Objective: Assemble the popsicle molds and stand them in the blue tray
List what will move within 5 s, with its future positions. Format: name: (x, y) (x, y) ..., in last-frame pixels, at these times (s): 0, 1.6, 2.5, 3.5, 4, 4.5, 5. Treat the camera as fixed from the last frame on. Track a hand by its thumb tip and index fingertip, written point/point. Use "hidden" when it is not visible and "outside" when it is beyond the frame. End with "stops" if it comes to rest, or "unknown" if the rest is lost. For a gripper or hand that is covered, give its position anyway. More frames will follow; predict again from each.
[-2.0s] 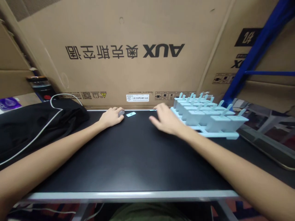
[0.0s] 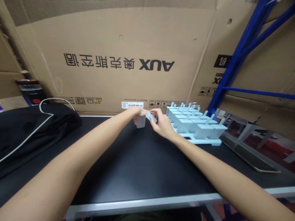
translucent popsicle mold cup: (141, 122) (146, 123) (148, 123) (145, 120) (153, 121) stops
light blue popsicle stick: hidden hidden hidden (151, 123) (162, 107) (157, 109) (152, 112)
left hand: (152, 119)/(148, 120) (146, 108)/(147, 122) (149, 112)/(151, 123) (145, 109)/(148, 113) (155, 118)/(150, 113) (156, 122)/(152, 117) (156, 122)/(153, 116)
right hand: (151, 118)/(151, 111) (151, 115)/(154, 118) (151, 117)/(152, 117) (153, 126)/(153, 125) (165, 111)/(162, 109) (164, 114)/(159, 114) (159, 109)/(152, 111)

